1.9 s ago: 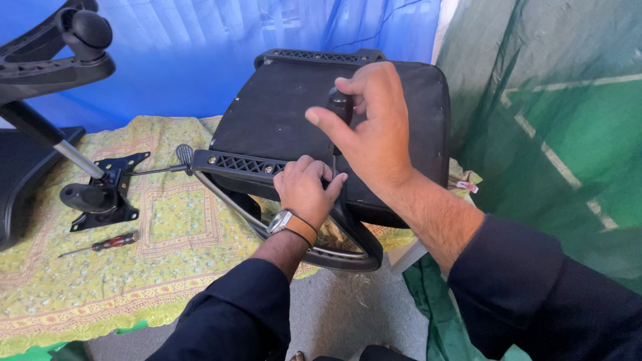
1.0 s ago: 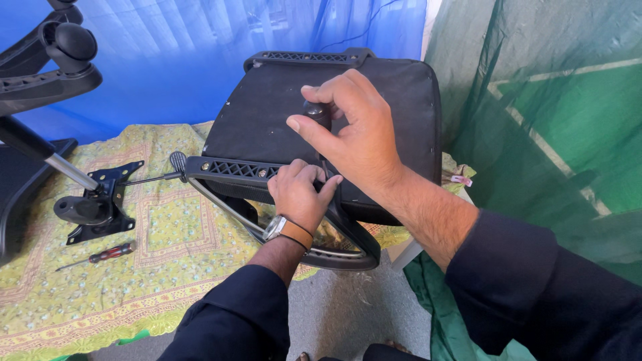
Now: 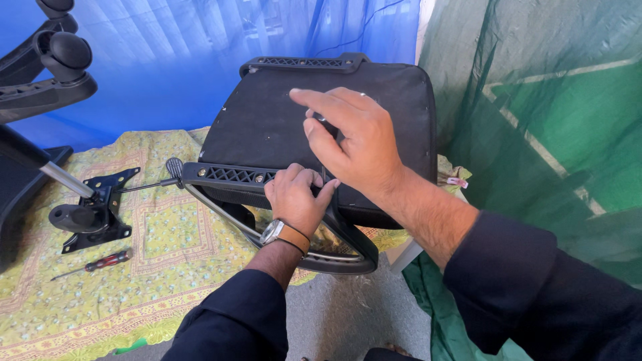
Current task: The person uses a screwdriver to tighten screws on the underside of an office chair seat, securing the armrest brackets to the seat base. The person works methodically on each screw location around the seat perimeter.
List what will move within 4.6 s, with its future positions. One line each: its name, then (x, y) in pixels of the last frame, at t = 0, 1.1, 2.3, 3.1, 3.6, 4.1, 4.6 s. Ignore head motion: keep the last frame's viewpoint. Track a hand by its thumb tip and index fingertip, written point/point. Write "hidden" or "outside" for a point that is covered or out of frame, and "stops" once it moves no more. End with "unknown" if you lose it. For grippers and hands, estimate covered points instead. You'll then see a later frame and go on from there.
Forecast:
black-handled screwdriver: (324, 138) (322, 141) (324, 139) (309, 146) (305, 151) (316, 145) (317, 146)
right hand: (309, 118)/(297, 94) (300, 122)/(322, 104) (308, 118)/(321, 99) (294, 132)/(288, 110) (292, 137)/(283, 112) (304, 132)/(296, 105) (312, 133)/(298, 103)

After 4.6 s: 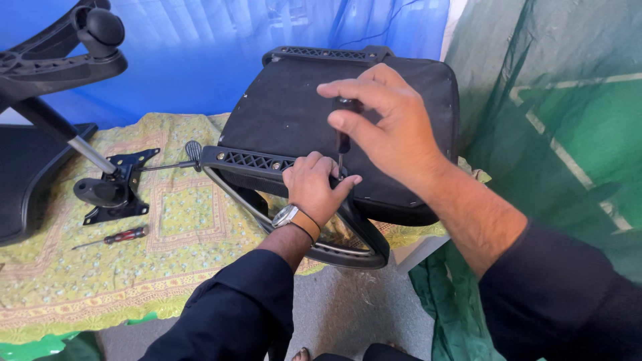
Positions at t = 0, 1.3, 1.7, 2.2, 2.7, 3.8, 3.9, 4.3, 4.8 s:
right hand: (339, 120)/(328, 88) (328, 117)/(325, 76) (322, 122)/(344, 84) (324, 111)/(322, 74) (334, 100)/(328, 77) (337, 102)/(329, 62) (331, 97)/(320, 71) (333, 100)/(324, 67) (332, 101)/(331, 72)

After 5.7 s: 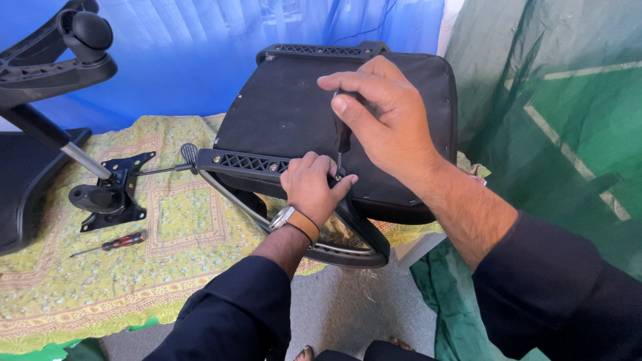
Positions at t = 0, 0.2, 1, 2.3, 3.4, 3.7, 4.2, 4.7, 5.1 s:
black-handled screwdriver: (342, 131) (341, 132) (335, 134) (338, 124) (321, 119) (316, 120) (318, 123) (312, 127) (326, 126)
left hand: (354, 182)/(332, 180) (354, 182)/(332, 179) (354, 182)/(332, 180) (352, 175)/(330, 168) (345, 178)/(340, 159) (342, 181)/(337, 160) (338, 183)/(334, 164) (343, 182)/(339, 162) (347, 176)/(336, 162)
right hand: (337, 102)/(326, 83) (339, 103)/(337, 70) (325, 110)/(331, 90) (333, 105)/(328, 66) (309, 104)/(312, 73) (303, 104)/(305, 77) (294, 109)/(309, 78) (290, 110)/(300, 83) (308, 101)/(304, 80)

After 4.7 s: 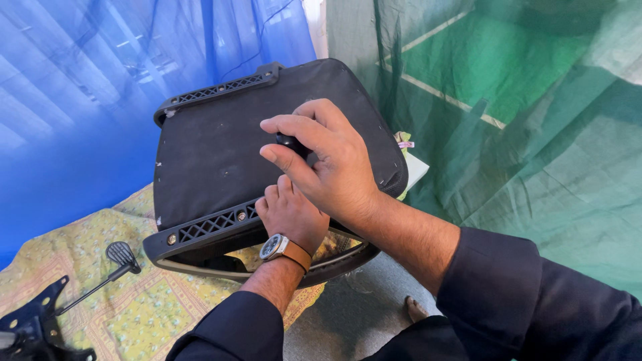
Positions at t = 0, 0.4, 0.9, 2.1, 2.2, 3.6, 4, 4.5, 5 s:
black-handled screwdriver: (297, 158) (308, 153) (322, 145) (321, 142) (321, 144) (317, 138) (303, 139) (307, 141) (309, 138)
left hand: (321, 199)/(306, 183) (322, 192)/(305, 184) (330, 191)/(315, 186) (325, 196)/(314, 196) (325, 196)/(314, 196) (331, 203)/(310, 202) (332, 206)/(305, 198) (314, 198)/(310, 197) (316, 194)/(312, 194)
right hand: (267, 153)/(269, 123) (277, 137)/(268, 119) (286, 152)/(276, 107) (300, 132)/(302, 108) (301, 131)/(298, 107) (300, 107)/(286, 95) (289, 119)/(270, 98) (287, 126)/(273, 100) (292, 124)/(278, 93)

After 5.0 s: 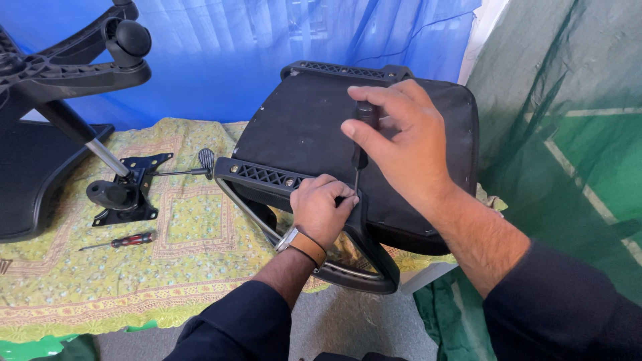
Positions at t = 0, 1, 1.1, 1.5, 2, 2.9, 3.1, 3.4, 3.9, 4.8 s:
black-handled screwdriver: (361, 146) (363, 149) (363, 145) (355, 176) (363, 153) (356, 150) (355, 150) (358, 151) (362, 154) (365, 149)
left hand: (354, 200)/(351, 198) (357, 202)/(353, 196) (356, 202)/(355, 193) (355, 201)/(351, 197) (355, 197)/(351, 195) (347, 190)/(356, 187) (348, 192)/(356, 189) (348, 199)/(352, 192) (335, 197)/(347, 196) (348, 199)/(348, 198)
right hand: (353, 127)/(356, 94) (361, 66)/(367, 112) (360, 60)/(362, 105) (340, 81)/(336, 123) (339, 121)/(378, 85) (367, 121)/(352, 104) (346, 116)/(347, 98) (356, 123)/(346, 104) (355, 129)/(358, 102) (358, 128)/(362, 96)

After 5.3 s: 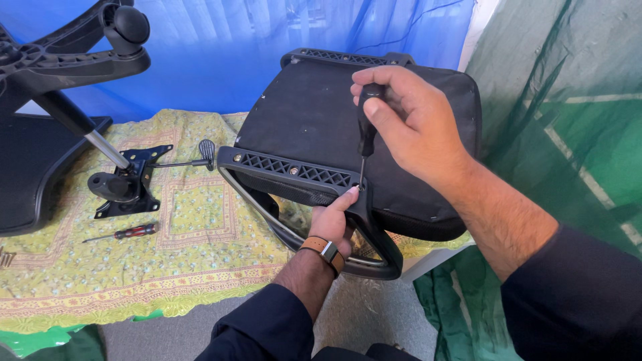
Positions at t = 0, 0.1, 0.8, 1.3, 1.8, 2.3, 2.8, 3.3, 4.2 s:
black-handled screwdriver: (367, 132) (369, 131) (380, 141) (385, 129) (374, 144) (369, 142) (372, 137) (379, 134) (369, 129)
left hand: (354, 189)/(346, 187) (353, 189)/(345, 188) (353, 188)/(346, 187) (352, 190)/(342, 187) (353, 189)/(347, 192) (354, 188)/(350, 192) (353, 188)/(342, 198) (352, 187)/(342, 197) (356, 192)/(325, 205)
right hand: (368, 105)/(362, 75) (367, 104)/(359, 83) (388, 74)/(389, 107) (391, 85)/(396, 77) (360, 130)/(369, 100) (356, 128)/(361, 95) (362, 112)/(362, 96) (373, 91)/(373, 95) (352, 102)/(374, 75)

